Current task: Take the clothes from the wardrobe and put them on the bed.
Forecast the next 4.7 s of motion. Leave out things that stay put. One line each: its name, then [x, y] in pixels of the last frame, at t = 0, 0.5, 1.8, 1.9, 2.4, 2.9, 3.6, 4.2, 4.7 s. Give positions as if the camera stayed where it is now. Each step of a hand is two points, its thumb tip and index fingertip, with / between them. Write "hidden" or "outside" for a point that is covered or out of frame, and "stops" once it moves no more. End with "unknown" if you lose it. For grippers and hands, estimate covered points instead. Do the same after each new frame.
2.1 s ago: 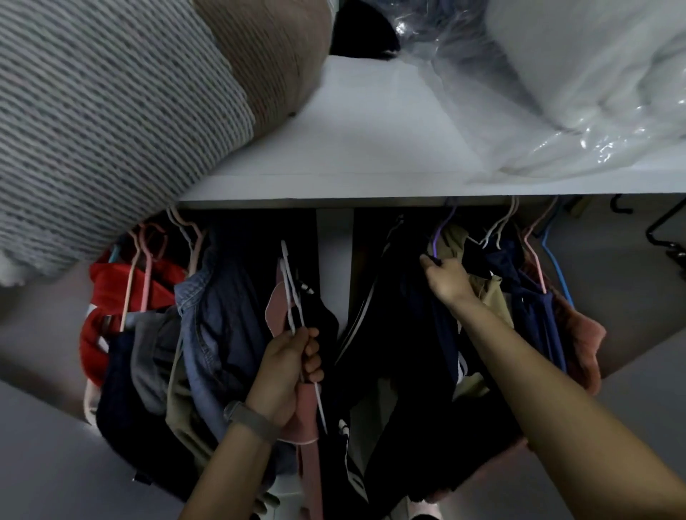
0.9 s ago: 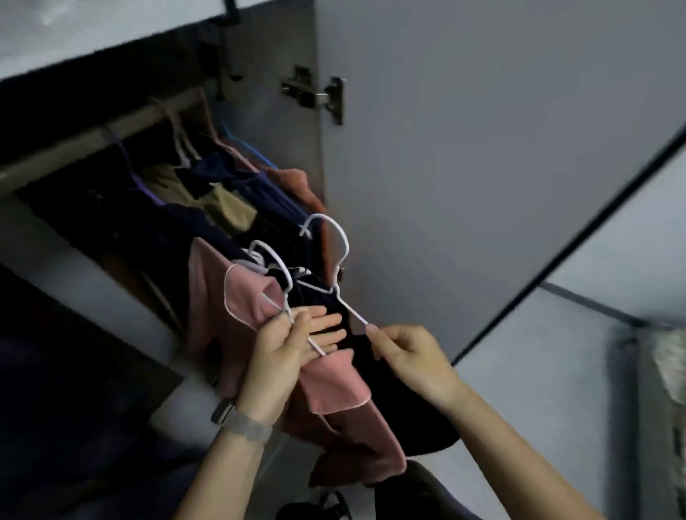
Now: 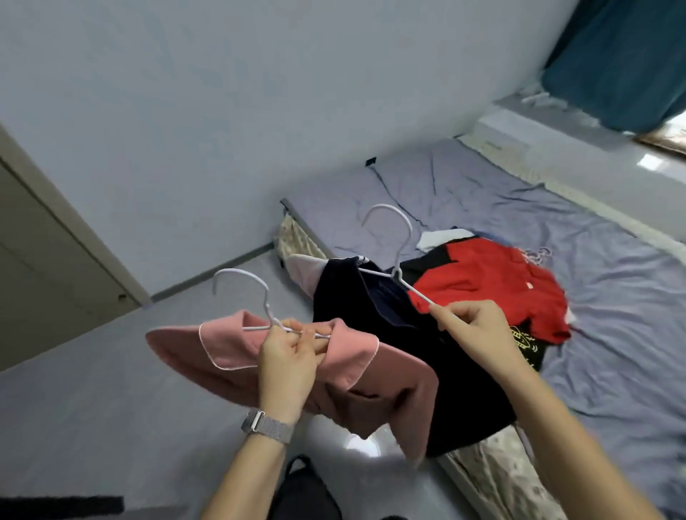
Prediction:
pink collared shirt on hanger: [327, 391] [386, 271] [492, 237] [509, 236] [487, 262] stops
navy garment on white hanger: [445, 370] [490, 247] [373, 321] stops
left hand: [308, 329]/[319, 332] [396, 224]/[399, 220] [526, 201]/[530, 199] [547, 184]/[544, 188] [441, 219]/[438, 225] [295, 294]/[294, 296] outside unknown
right hand: [427, 305]/[442, 335] [539, 195]/[537, 209] [553, 223]/[551, 226] [571, 215]/[565, 218] [517, 254]/[516, 248] [355, 262]/[345, 257] outside unknown

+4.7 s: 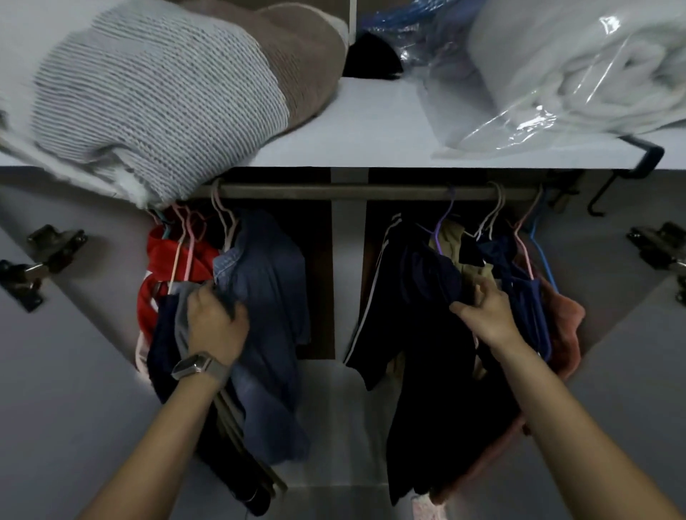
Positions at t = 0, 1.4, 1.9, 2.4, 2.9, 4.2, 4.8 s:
blue denim jacket on hanger: [263, 322] [336, 345] [334, 351] [394, 483] outside hidden hidden
dark white-striped pants on purple hanger: [423, 338] [370, 368] [411, 386] outside outside hidden hidden
left hand: [236, 304]/[219, 294] [293, 292]/[303, 288] [272, 301]/[268, 277] [400, 404]/[401, 394] outside unknown
right hand: [451, 306]/[469, 279] [314, 258]/[331, 261] [352, 268]/[364, 265] [435, 467]/[450, 467] outside unknown

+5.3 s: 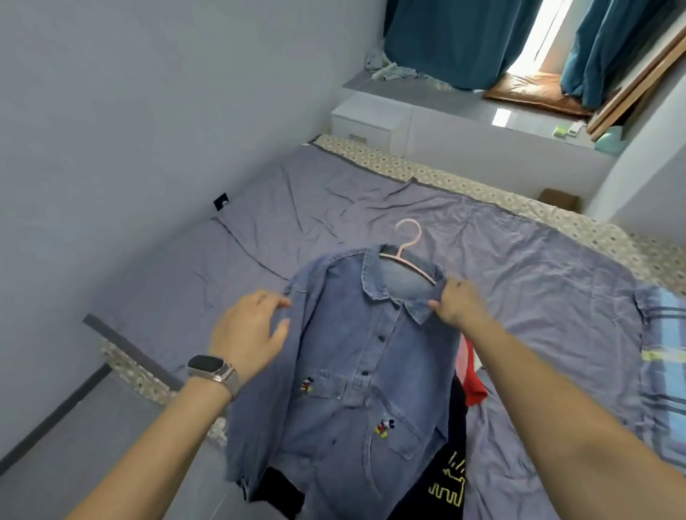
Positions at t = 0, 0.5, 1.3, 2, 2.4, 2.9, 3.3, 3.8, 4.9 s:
blue denim jacket on hanger: [354, 381] [364, 366] stops
left hand: [285, 323]/[285, 311] outside unknown
right hand: [430, 301]/[449, 286] [168, 430]/[164, 394] unknown

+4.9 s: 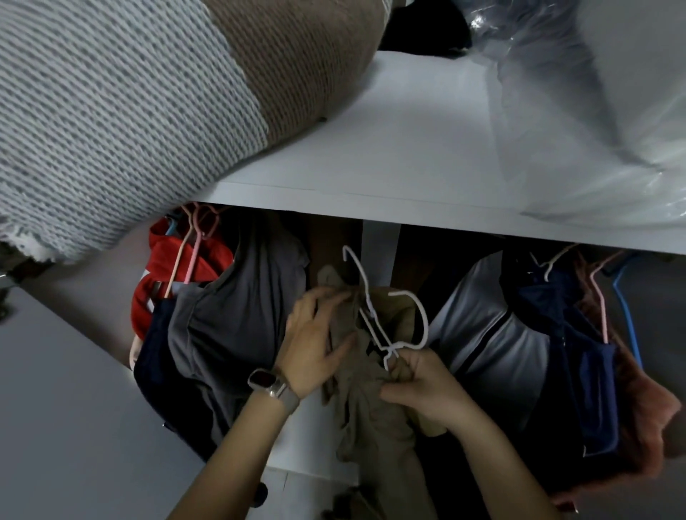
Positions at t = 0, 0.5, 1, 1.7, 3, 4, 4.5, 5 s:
olive green jacket on hanger: [370, 423] [379, 467] outside hidden hidden hidden hidden hidden
tan and black jacket on hanger: [429, 429] [495, 516] outside hidden hidden hidden hidden hidden
left hand: [354, 335]/[346, 295] [366, 358]/[365, 351] outside unknown
right hand: [377, 393]/[380, 388] [412, 459]/[424, 450] outside unknown

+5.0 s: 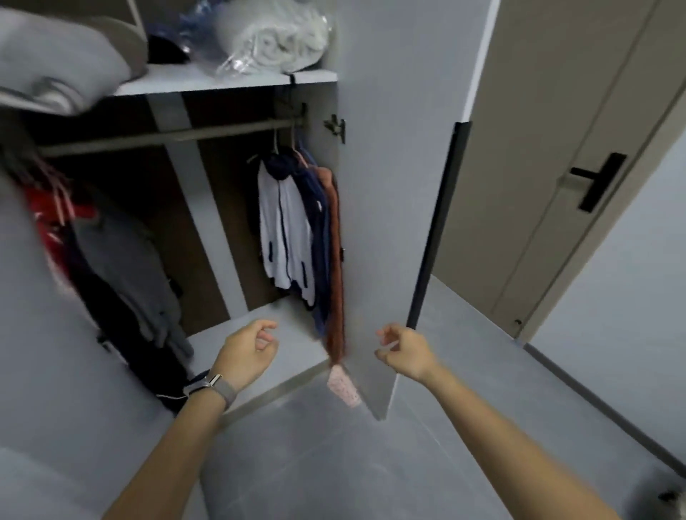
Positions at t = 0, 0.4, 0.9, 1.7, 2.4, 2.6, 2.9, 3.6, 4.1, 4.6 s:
gray printed T-shirt on pink hanger: [134, 273] [134, 273] [134, 273] [134, 273] [134, 273] [134, 273] [132, 274] [180, 287] [227, 252] [230, 250]
white and navy zip jacket on hanger: [287, 231] [287, 231] [287, 231] [295, 237] [249, 257] [238, 258] [233, 262] [271, 265] [259, 266] [255, 245]
left hand: [273, 343]/[277, 328] [206, 286]/[208, 281] [235, 215]/[236, 209] [210, 208]/[212, 203] [88, 226]/[68, 222] [80, 228]/[58, 213] [85, 230]/[79, 224] [163, 198]/[160, 204] [209, 202]/[220, 209] [240, 219]/[245, 219]
right hand: [379, 353]/[379, 338] [292, 282]/[287, 274] [292, 200]/[292, 188] [280, 174]/[284, 182] [217, 175]/[219, 181] [214, 174]/[217, 182] [211, 190]/[219, 192] [241, 198]/[254, 202] [214, 185]/[215, 192] [227, 212]/[226, 206]

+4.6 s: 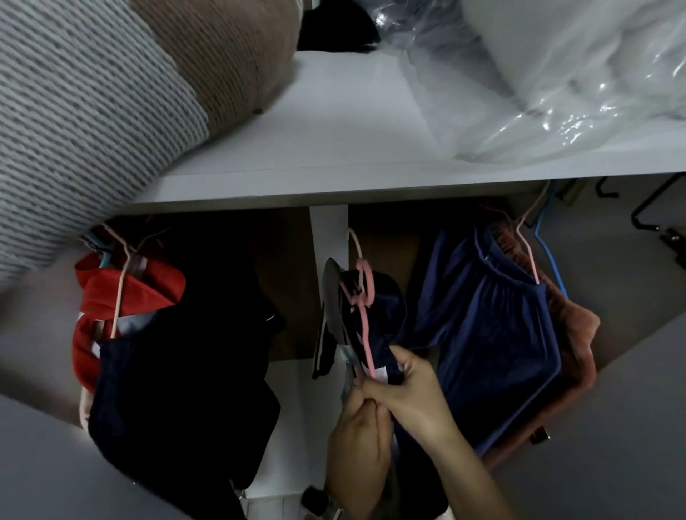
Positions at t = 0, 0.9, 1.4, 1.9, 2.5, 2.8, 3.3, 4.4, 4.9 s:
gray printed T-shirt on pink hanger: [348, 359] [395, 448] [406, 490] outside hidden hidden hidden hidden hidden
white and navy zip jacket on hanger: [386, 343] [412, 358] [486, 424] outside hidden hidden hidden hidden hidden
left hand: [384, 404]/[391, 389] [364, 325]/[361, 302] [429, 381]/[389, 385] outside unknown
right hand: [362, 385]/[363, 370] [452, 387]/[443, 385] [605, 512]/[596, 513] unknown

